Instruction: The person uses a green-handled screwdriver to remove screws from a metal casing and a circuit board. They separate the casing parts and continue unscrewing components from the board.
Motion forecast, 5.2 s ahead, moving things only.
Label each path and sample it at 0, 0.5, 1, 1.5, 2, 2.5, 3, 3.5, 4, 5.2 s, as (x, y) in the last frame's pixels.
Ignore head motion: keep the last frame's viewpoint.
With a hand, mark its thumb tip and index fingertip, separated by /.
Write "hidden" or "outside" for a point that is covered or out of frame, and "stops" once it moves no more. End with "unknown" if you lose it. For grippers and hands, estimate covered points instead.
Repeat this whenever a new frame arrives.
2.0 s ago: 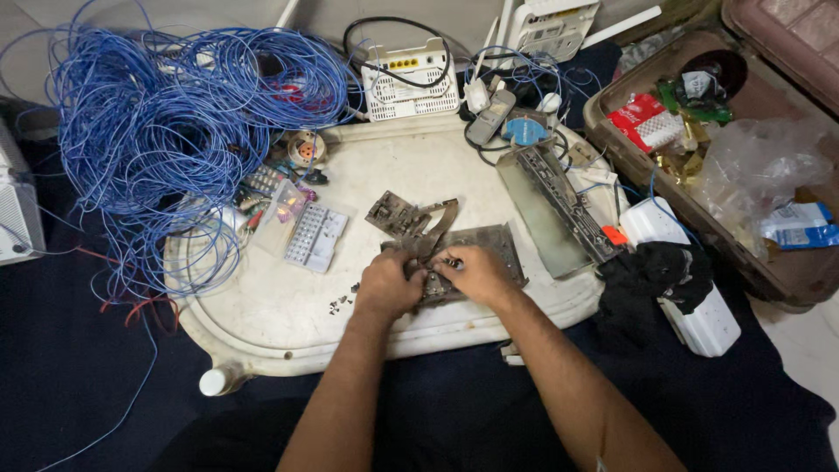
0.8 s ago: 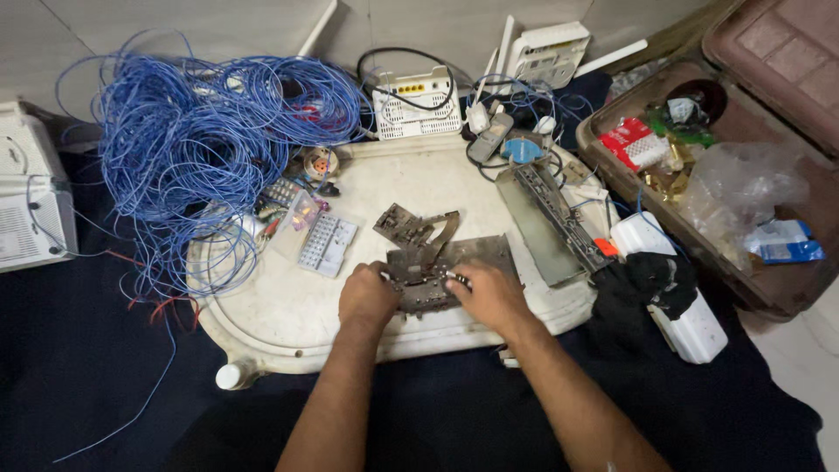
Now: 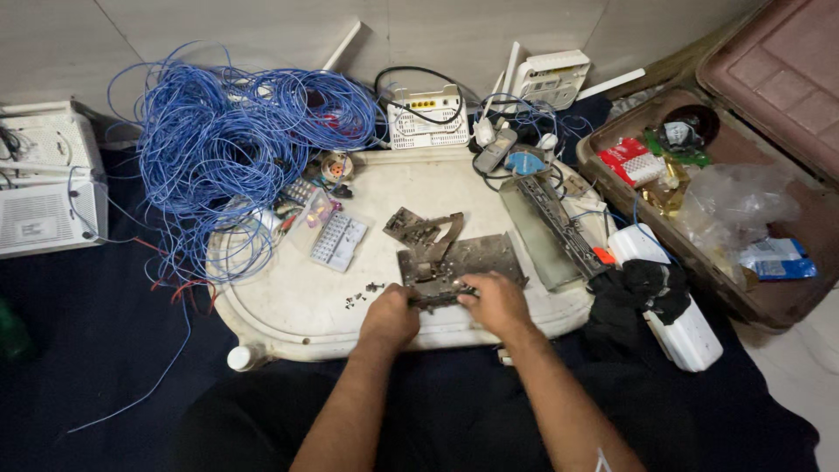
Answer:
green circuit board with ribbon cable: (410, 229) (410, 229) (410, 229) (431, 215) (441, 213) (444, 218) (429, 214) (430, 217) (431, 215) (456, 245)
green-handled screwdriver: (468, 290) (466, 290) (468, 288) (470, 287) (471, 286) (483, 278) (487, 271) (499, 269) (535, 254) (546, 255)
left hand: (415, 310)/(418, 297) (419, 317)/(425, 294) (420, 288)/(405, 283) (419, 287)/(407, 259) (422, 302)/(411, 266) (416, 304)/(413, 267) (419, 291)/(410, 275) (414, 284)/(400, 271) (403, 275)/(393, 235) (400, 259)/(394, 244)
right hand: (459, 299)/(461, 281) (459, 303)/(463, 279) (452, 311)/(460, 287) (462, 302)/(455, 288) (448, 289)/(461, 280) (460, 276)/(470, 271) (473, 272)/(482, 266) (483, 276)/(492, 268) (518, 256)/(526, 258) (526, 254)/(524, 251)

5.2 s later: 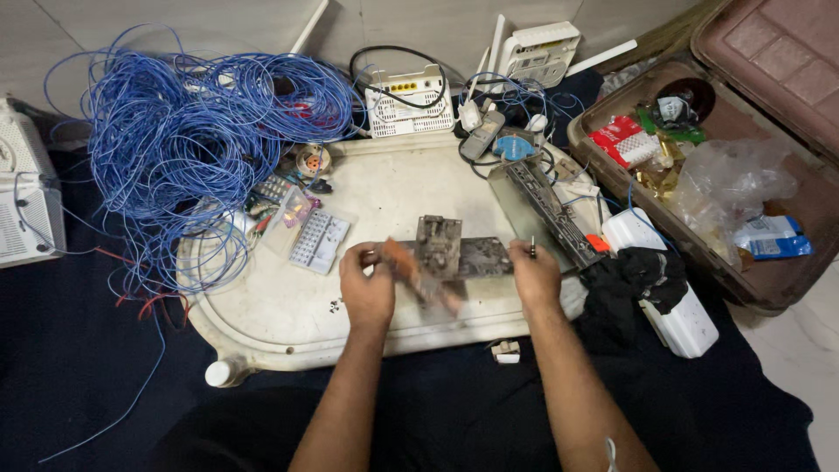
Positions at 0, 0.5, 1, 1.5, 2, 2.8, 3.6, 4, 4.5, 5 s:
dusty flat metal casing plate: (452, 260) (437, 268) (432, 266) (433, 263) (430, 259) (432, 258) (441, 239) (452, 238) stops
green circuit board with ribbon cable: (438, 245) (450, 338) (448, 332) (448, 332) (443, 321) (444, 320) (452, 298) (449, 306) (451, 297) hidden
green-handled screwdriver: (532, 250) (475, 273) (480, 271) (455, 270) (472, 281) (503, 259) (495, 252) (452, 273) (407, 328) (430, 308)
left hand: (379, 262)/(373, 247) (395, 282)/(390, 258) (437, 317)/(410, 260) (427, 297)/(406, 253) (409, 294)/(398, 253) (412, 308)/(368, 261) (403, 293)/(381, 248) (392, 290)/(386, 252) (344, 286)/(351, 267) (352, 282)/(357, 277)
right hand: (512, 250)/(510, 246) (455, 278)/(455, 271) (460, 280)/(468, 287) (450, 281)/(451, 261) (473, 260)/(458, 250) (494, 257)/(502, 242) (486, 248)/(496, 231) (440, 267)/(445, 253) (393, 319)/(393, 302) (413, 298)/(416, 289)

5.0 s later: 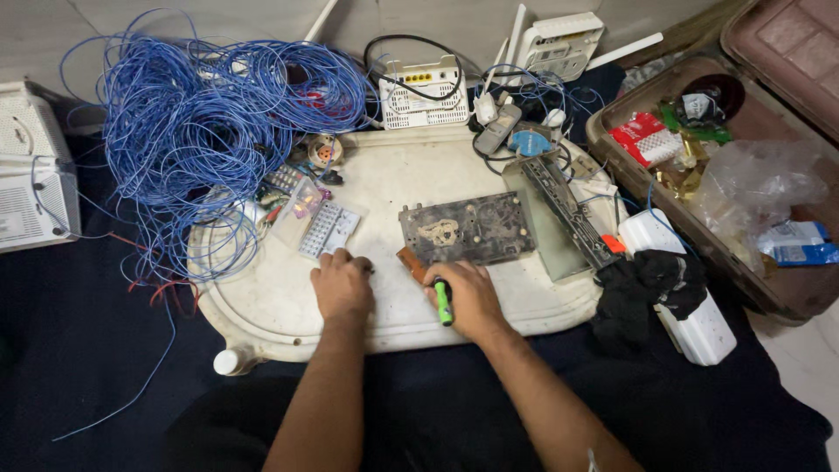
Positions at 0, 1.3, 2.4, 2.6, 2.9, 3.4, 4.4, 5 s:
dusty flat metal casing plate: (468, 231) (457, 229) (460, 229) (457, 231) (436, 215) stops
green circuit board with ribbon cable: hidden (447, 303) (446, 294) (444, 295) (431, 274) stops
green-handled screwdriver: (443, 302) (540, 234) (548, 240) (519, 244) (537, 229) (490, 243) (462, 259) (458, 260)
left hand: (365, 273)/(369, 268) (422, 281)/(390, 248) (429, 293)/(423, 286) (427, 293)/(425, 285) (413, 271)/(412, 265) stops
right hand: (426, 291)/(430, 282) (511, 227)/(528, 221) (520, 230)/(529, 224) (513, 240)/(520, 235) (520, 220)/(508, 244) (465, 244)/(458, 253) (436, 269)/(434, 263) (431, 271)/(431, 268)

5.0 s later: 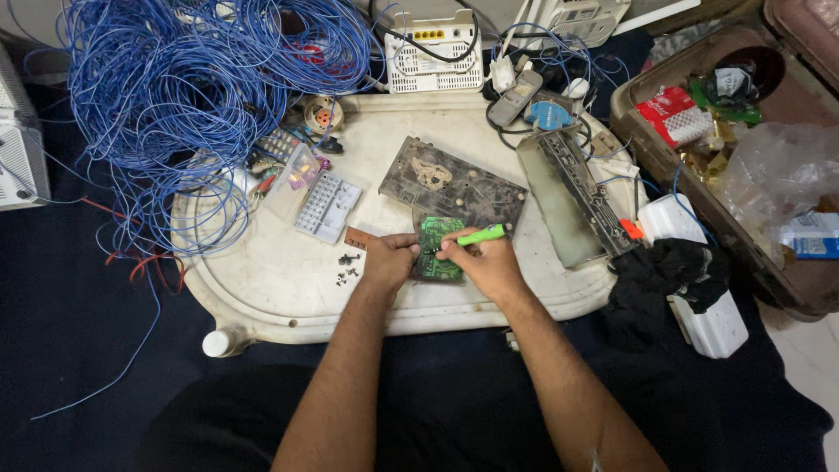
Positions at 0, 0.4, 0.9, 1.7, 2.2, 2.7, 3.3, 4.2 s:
right hand: (446, 248)/(446, 243) (447, 245)/(446, 240) (452, 234)/(449, 231) (453, 233)/(450, 230) (451, 232)/(450, 239) (453, 230)/(457, 233) (453, 227)/(453, 232) (458, 225)/(455, 236)

